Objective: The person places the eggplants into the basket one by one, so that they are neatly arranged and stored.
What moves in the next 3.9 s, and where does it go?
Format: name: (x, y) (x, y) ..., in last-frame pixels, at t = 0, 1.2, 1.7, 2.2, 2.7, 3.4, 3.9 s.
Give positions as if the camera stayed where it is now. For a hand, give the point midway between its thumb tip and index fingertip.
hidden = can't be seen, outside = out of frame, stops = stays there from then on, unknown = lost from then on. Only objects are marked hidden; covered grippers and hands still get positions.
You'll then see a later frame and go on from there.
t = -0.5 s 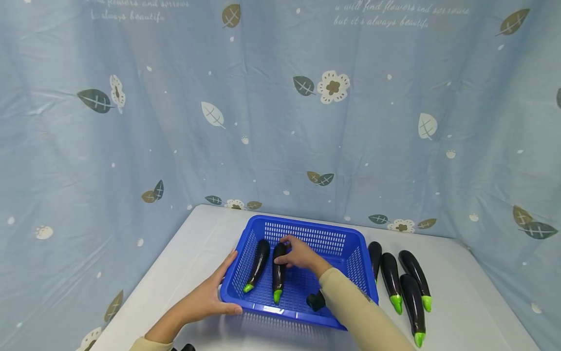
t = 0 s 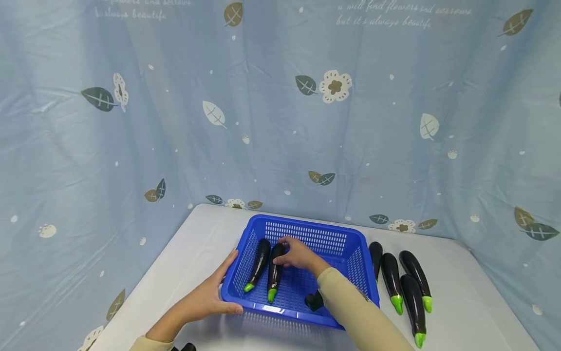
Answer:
right hand: (274, 255) (279, 254) (285, 252) (294, 250) (305, 247) (320, 241) (328, 236)

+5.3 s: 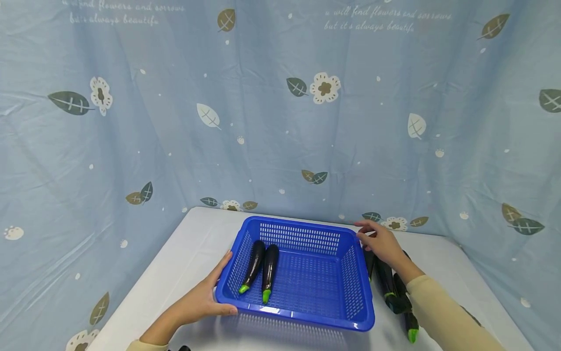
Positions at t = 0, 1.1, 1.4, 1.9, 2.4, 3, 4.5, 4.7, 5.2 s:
right hand: (357, 231) (386, 246) (391, 249) (402, 253) (405, 256) (405, 260) (409, 258) (412, 257) (411, 254)

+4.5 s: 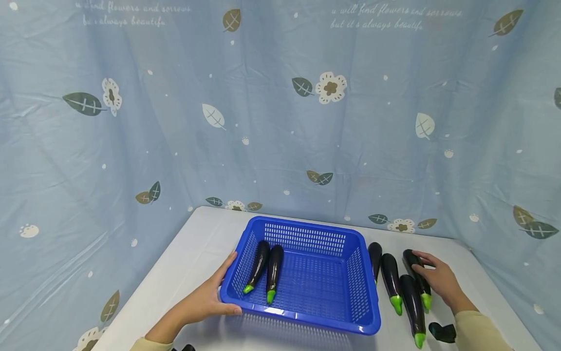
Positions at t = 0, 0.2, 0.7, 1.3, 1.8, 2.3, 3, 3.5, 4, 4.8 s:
dark purple eggplant with green stem: (419, 277) (420, 275) (420, 271) (417, 268) (413, 267) (407, 264) (400, 261) (394, 260) (389, 258) (382, 261)
right hand: (416, 261) (419, 260) (418, 257) (416, 253) (412, 252) (405, 250) (397, 246) (391, 245) (386, 244) (377, 243)

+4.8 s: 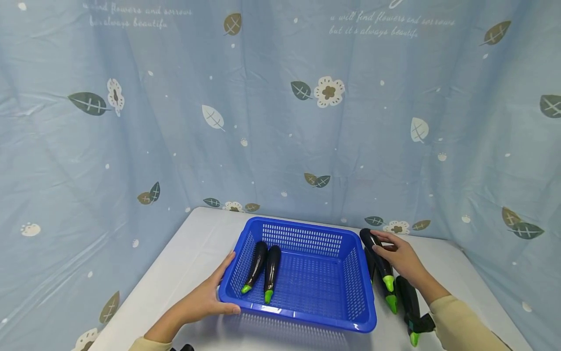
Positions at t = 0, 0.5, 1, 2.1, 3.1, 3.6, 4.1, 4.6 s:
dark purple eggplant with green stem: (378, 256) (375, 255) (369, 252) (351, 247) (329, 245) (317, 249) (310, 253) (303, 260)
right hand: (373, 241) (371, 238) (365, 235) (347, 230) (323, 230) (311, 234) (303, 239) (295, 248)

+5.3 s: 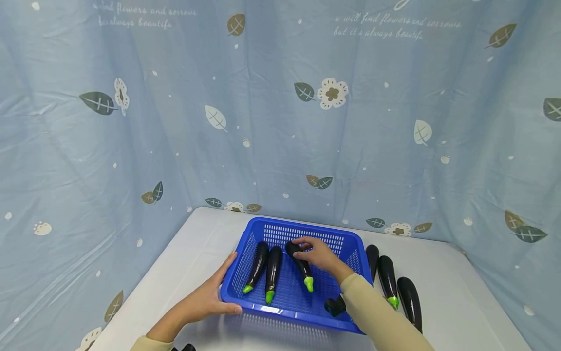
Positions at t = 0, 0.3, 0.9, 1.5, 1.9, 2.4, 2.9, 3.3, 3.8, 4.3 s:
dark purple eggplant with green stem: (302, 264) (299, 268) (295, 271) (292, 273) stops
right hand: (291, 252) (290, 255) (287, 258) (287, 259) (288, 259) (290, 257) (295, 251) (302, 251) (310, 247) (318, 242)

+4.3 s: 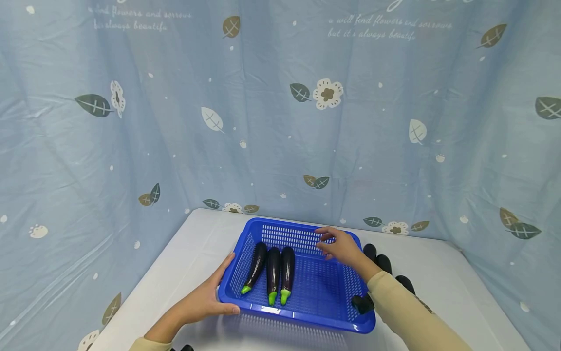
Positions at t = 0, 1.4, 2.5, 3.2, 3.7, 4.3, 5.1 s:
right hand: (315, 241) (344, 235) (368, 246) (388, 257) (397, 265) (404, 274) (403, 285)

